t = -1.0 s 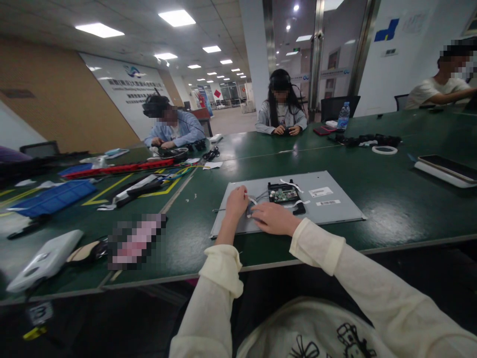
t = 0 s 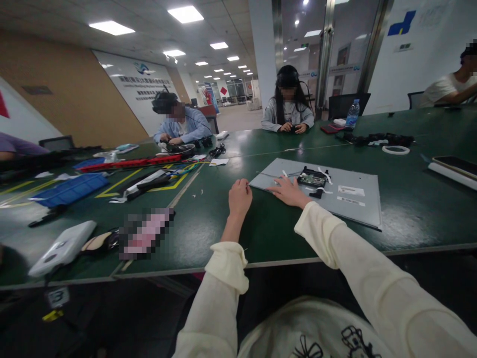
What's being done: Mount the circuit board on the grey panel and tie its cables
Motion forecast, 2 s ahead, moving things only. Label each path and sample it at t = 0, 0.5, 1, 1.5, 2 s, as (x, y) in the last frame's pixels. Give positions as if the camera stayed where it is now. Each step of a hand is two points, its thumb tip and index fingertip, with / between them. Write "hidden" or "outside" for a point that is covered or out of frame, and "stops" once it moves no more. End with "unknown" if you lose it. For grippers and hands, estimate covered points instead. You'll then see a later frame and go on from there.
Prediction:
grey flat panel: (322, 191) (346, 190) (369, 184) stops
circuit board in black bracket with cables: (313, 179) (336, 177) (359, 174) (362, 174) (363, 173)
white tie strip: (324, 173) (352, 174) (378, 176) stops
white tie strip: (323, 191) (343, 188) hidden hidden hidden
right hand: (274, 193)/(267, 189) (294, 177)/(291, 173) (317, 169)/(317, 166) (324, 181)/(321, 176) (330, 178)/(324, 173)

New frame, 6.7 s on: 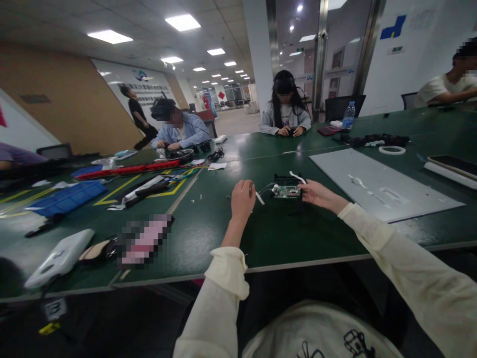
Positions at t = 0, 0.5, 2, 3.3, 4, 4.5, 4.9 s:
grey flat panel: (374, 182) (374, 182) (374, 182) (364, 181) (341, 187) (320, 196) (297, 207)
circuit board in black bracket with cables: (287, 190) (285, 199) (277, 201) (286, 198) (283, 184) (287, 168) (287, 169)
white tie strip: (297, 177) (295, 189) (291, 187) (295, 187) (292, 173) (296, 154) (296, 156)
white tie strip: (357, 181) (357, 181) (258, 205) (268, 206) (266, 203) (268, 188) (269, 187)
left hand: (251, 187)/(254, 185) (284, 207)/(283, 196) (284, 192)/(281, 195) (293, 193)/(284, 194) (295, 193)/(281, 185) (299, 176)/(284, 167) (299, 176)/(284, 169)
right hand: (300, 186)/(304, 182) (311, 178)/(308, 182) (270, 206)/(280, 210) (328, 179)/(334, 176) (310, 192)/(311, 184) (301, 216)/(294, 201) (302, 237)/(287, 220)

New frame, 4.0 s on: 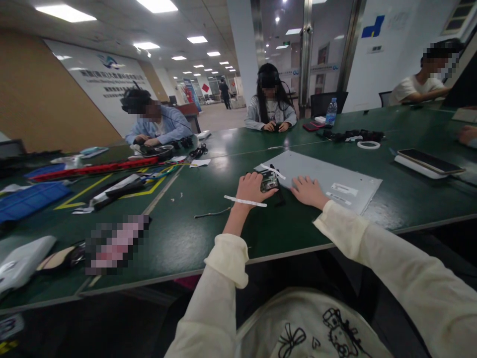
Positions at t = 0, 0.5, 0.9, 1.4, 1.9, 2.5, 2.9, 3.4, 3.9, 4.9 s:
grey flat panel: (320, 183) (301, 192) (278, 204) (271, 203) stops
circuit board in black bracket with cables: (265, 182) (267, 165) (267, 166) (272, 183) (272, 189) (270, 188) (272, 188) (272, 190) stops
white tie strip: (274, 170) (276, 152) (276, 154) (277, 172) (280, 179) (278, 177) (279, 179) (279, 182) (278, 182) (274, 182)
white tie strip: (245, 201) (246, 186) (247, 185) (257, 196) (256, 200) (244, 194) (247, 196) (251, 201) (258, 200) (259, 197)
left hand: (276, 190)/(263, 183) (278, 173)/(265, 165) (278, 173)/(264, 167) (282, 187)/(270, 182) (280, 191)/(271, 188) (258, 177)/(261, 175) (264, 182)/(263, 178) (270, 186)/(267, 185) (275, 185)/(274, 183) (269, 184)/(268, 183)
right hand: (292, 189)/(293, 181) (282, 212)/(276, 198) (282, 232)/(268, 217) (299, 190)/(295, 195) (288, 171)/(284, 170) (277, 187)/(279, 171) (277, 192)/(277, 173) (275, 196)/(276, 175) (277, 189)/(278, 173) (273, 191)/(272, 178)

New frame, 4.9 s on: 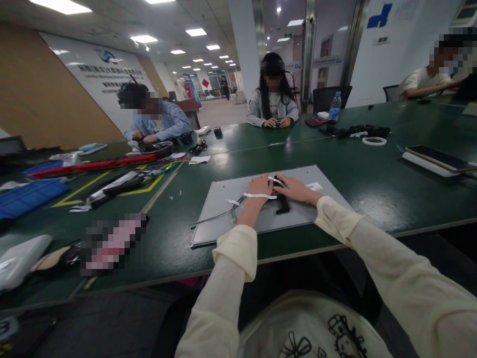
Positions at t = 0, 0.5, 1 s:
right hand: (275, 189)/(273, 175) (282, 186)/(274, 181) (285, 194)/(277, 185)

